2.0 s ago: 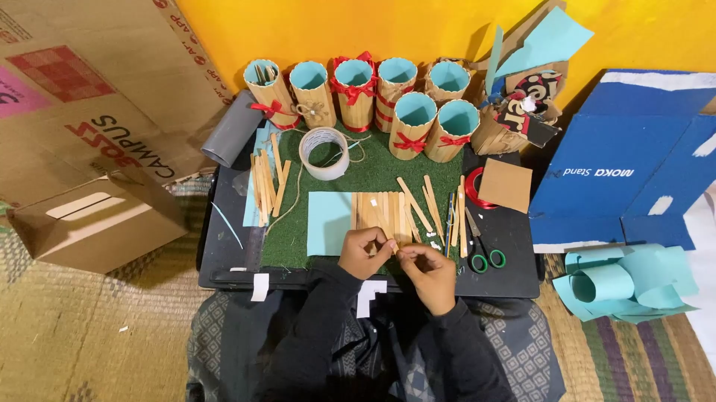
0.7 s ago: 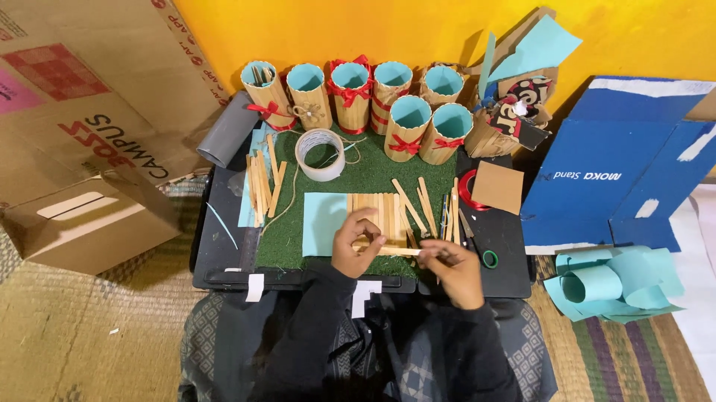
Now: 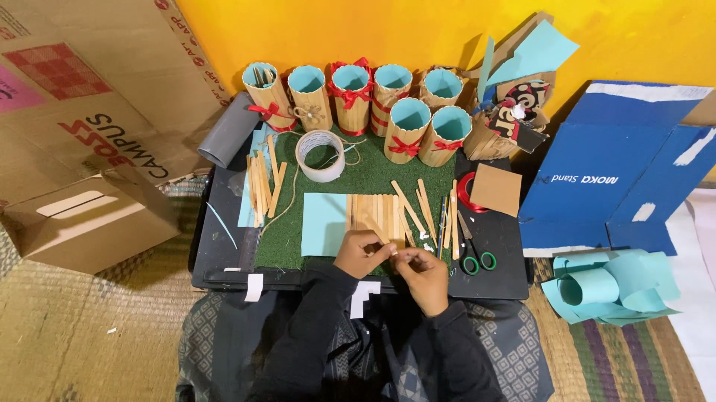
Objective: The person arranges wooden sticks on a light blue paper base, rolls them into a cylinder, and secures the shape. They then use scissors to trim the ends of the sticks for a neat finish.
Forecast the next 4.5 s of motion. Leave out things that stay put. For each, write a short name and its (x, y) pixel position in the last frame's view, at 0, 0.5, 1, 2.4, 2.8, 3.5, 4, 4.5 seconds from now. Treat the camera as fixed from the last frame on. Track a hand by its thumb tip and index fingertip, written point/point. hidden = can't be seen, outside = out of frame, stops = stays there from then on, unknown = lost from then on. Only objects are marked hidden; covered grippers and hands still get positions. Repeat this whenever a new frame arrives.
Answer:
wooden craft stick: (380, 233) (377, 233) (380, 232) (376, 232) (359, 237) (402, 264) (394, 258) (342, 222)
left hand: (392, 242)/(384, 254) (390, 238)/(380, 253) (393, 240)/(382, 256) (392, 238)/(384, 252) (379, 228)/(385, 219) (398, 240)/(412, 233) (392, 253)/(390, 246) (338, 217)/(339, 214)
right hand: (395, 261)/(396, 253) (395, 258)/(395, 252) (393, 262)/(394, 257) (401, 255)/(401, 251) (433, 235)/(439, 231) (411, 258)/(403, 260) (397, 273)/(393, 270) (394, 265)/(397, 254)

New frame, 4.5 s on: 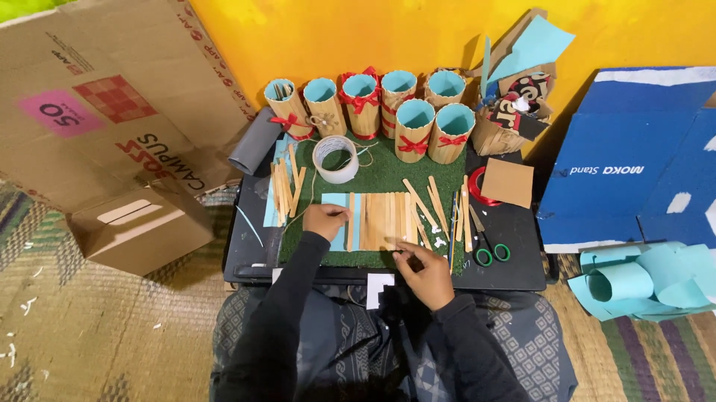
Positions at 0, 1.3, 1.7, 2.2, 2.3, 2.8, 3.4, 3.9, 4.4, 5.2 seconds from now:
left hand: (347, 216)/(348, 213) (353, 217)/(353, 215) (353, 216)/(354, 214) (351, 216)/(353, 215) (352, 217)/(353, 215) (351, 214)/(351, 215) (355, 217)/(359, 204) (363, 229)/(359, 198) (380, 202)/(379, 216) (407, 241)/(410, 223)
right hand: (396, 257)/(398, 247) (394, 255)/(395, 245) (393, 257)/(392, 247) (394, 256)/(393, 246) (394, 256)/(393, 246) (394, 255)/(392, 246) (393, 255)/(391, 243) (392, 244)/(390, 236) (414, 244)/(410, 238) (462, 237)/(463, 238)

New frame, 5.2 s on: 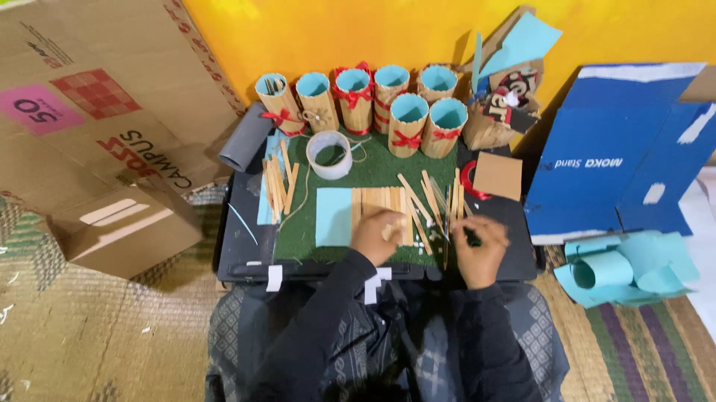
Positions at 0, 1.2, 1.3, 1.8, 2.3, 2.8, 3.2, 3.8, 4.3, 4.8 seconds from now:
wooden craft stick: (389, 230) (393, 216) (393, 218) (392, 219) (398, 219) (391, 216) (389, 213) (408, 216) (421, 227) (418, 231)
left hand: (401, 231)/(404, 213) (404, 224)/(395, 234) (404, 225)/(394, 235) (403, 228)/(393, 236) (406, 228)/(397, 235) (400, 221)/(391, 231) (401, 222)/(393, 229) (406, 215)/(410, 222) (416, 225)/(416, 231) (415, 225)/(414, 232)
right hand: (455, 225)/(456, 226) (407, 244)/(408, 240) (406, 244)/(409, 241) (405, 246)/(410, 247) (408, 246)/(411, 248) (412, 243)/(414, 237) (409, 238)/(409, 234) (457, 222)/(452, 202) (446, 226)/(450, 217) (441, 231)/(445, 223)

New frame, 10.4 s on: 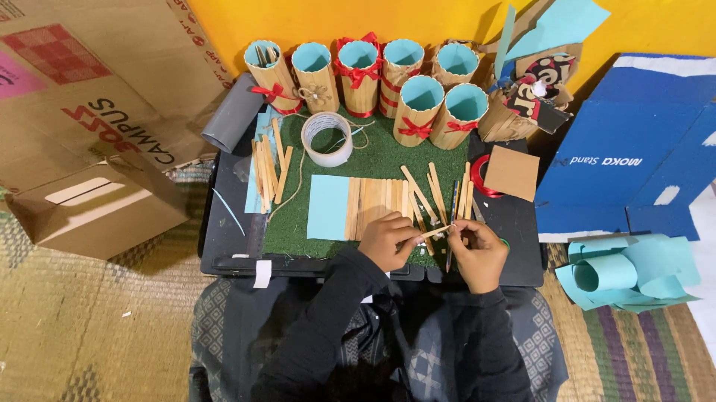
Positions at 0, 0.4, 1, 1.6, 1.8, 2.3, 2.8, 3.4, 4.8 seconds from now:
wooden craft stick: (426, 233) (428, 231) (338, 190) (332, 195) (336, 200) (343, 205) stops
left hand: (421, 235)/(420, 239) (421, 232)/(420, 237) (337, 199)/(339, 193) (329, 200)/(328, 198) (332, 205)/(331, 203) (336, 206)/(339, 204) (339, 207)/(342, 206) (339, 206)/(342, 208) (347, 214)/(349, 208)
right hand: (453, 232)/(456, 225) (461, 223)/(460, 217) (462, 226)/(467, 210) (460, 227)/(465, 211) (458, 226)/(464, 211) (457, 226)/(462, 212) (456, 228)/(461, 212) (455, 227)/(459, 212) (371, 253)/(372, 231)

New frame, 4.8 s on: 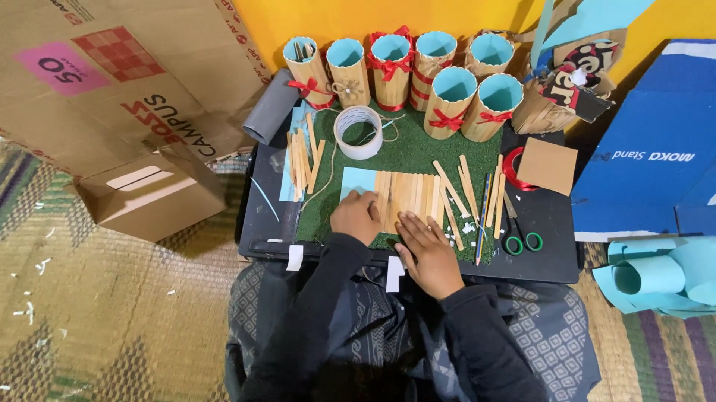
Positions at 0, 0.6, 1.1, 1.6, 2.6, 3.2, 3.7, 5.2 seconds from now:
light blue paper lined with wooden sticks: (392, 202) (392, 202) (390, 199) (384, 193) (376, 196) (424, 210) (420, 215) (412, 218)
left hand: (373, 206)/(375, 201) (383, 214)/(387, 194) (355, 198)/(333, 176) (355, 196)/(343, 163) (331, 177)/(334, 160) (396, 196)/(386, 170) (404, 213)/(410, 186) (439, 237)/(411, 192)
right hand: (395, 244)/(396, 223) (397, 244)/(390, 227) (435, 228)/(430, 211) (440, 227)/(444, 208) (422, 229)/(417, 214) (458, 218)/(464, 185) (433, 233)/(445, 196) (420, 243)/(435, 212)

